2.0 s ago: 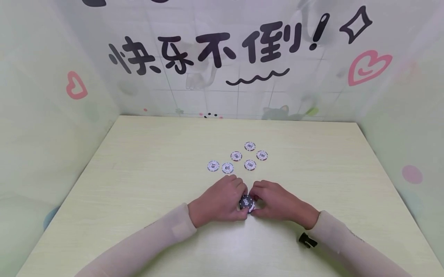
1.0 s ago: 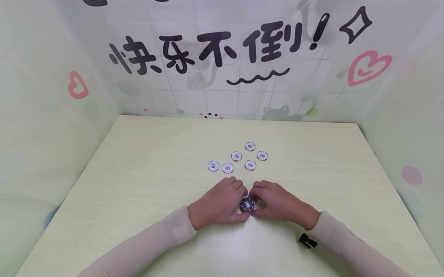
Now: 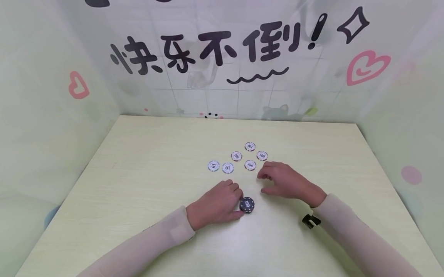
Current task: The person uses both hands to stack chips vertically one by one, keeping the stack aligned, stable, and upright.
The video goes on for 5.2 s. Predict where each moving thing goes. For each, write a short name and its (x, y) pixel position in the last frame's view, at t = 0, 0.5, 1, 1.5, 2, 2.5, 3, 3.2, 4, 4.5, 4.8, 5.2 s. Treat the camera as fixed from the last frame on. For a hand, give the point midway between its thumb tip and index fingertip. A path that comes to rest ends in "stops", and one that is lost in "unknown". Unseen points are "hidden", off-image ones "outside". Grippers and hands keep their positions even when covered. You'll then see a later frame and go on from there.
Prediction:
white 100 poker chip: (262, 155) (262, 155) (262, 155) (261, 157) (262, 156) (262, 153) (264, 152) (264, 152) (264, 157) (265, 167) (264, 171) (262, 177)
right hand: (254, 185) (258, 167) (258, 158) (256, 158) (256, 157) (256, 153) (256, 153) (256, 153) (258, 158) (258, 168) (256, 173) (255, 178)

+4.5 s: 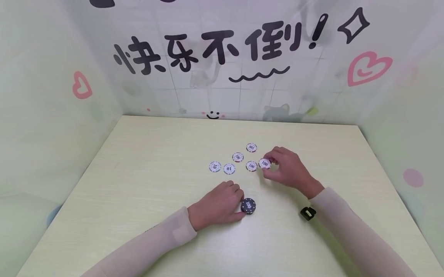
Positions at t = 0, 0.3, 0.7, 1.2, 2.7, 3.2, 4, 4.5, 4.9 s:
white 100 poker chip: (264, 163) (263, 168) (261, 173) (255, 180) (247, 196) stops
right hand: (258, 165) (256, 169) (254, 174) (248, 181) (240, 198) (239, 196) (247, 170) (248, 161) (245, 159)

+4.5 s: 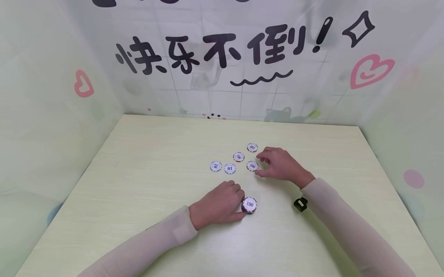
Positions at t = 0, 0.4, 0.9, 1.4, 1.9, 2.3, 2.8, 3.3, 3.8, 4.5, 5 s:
white 100 poker chip: (253, 165) (253, 165) (253, 165) (253, 166) (253, 166) (253, 166) (255, 164) (256, 164) (258, 165) (258, 170) (256, 175)
right hand: (250, 166) (247, 164) (245, 167) (244, 167) (245, 167) (246, 167) (248, 164) (249, 164) (250, 165) (251, 172) (248, 176)

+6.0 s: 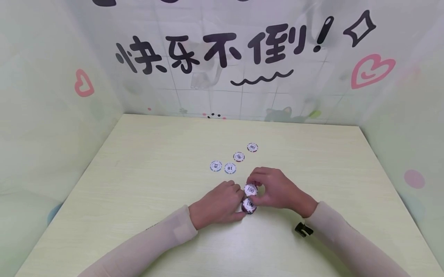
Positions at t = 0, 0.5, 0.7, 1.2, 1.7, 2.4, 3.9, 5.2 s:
white 100 poker chip: (250, 190) (251, 196) (251, 199) (251, 204) stops
right hand: (243, 192) (243, 198) (243, 201) (243, 205) (242, 205) (248, 175) (246, 150) (249, 153)

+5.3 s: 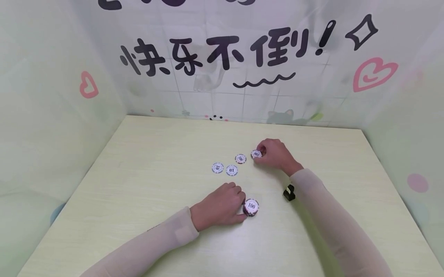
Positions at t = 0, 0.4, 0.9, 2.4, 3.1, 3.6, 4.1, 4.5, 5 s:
white 100 poker chip: (256, 155) (257, 158) (258, 164) (255, 197) (252, 205) stops
left hand: (236, 209) (236, 209) (236, 209) (236, 209) (236, 209) (236, 209) (226, 202) (216, 178) (211, 169)
right hand: (250, 155) (251, 159) (251, 165) (250, 199) (246, 206) (247, 206) (251, 207) stops

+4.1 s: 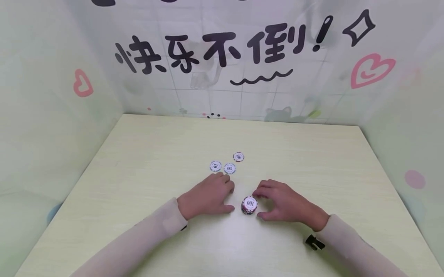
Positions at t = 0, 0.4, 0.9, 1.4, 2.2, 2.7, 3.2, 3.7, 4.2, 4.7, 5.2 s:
white 10 poker chip: (216, 166) (216, 166) (216, 166) (217, 166) (219, 167) (223, 169) (229, 175) (237, 184) (244, 193) (250, 203) (251, 203)
left hand: (224, 200) (214, 177) (208, 168) (207, 167) (211, 168) (215, 170) (221, 176) (229, 185) (237, 195) (241, 203) (242, 204)

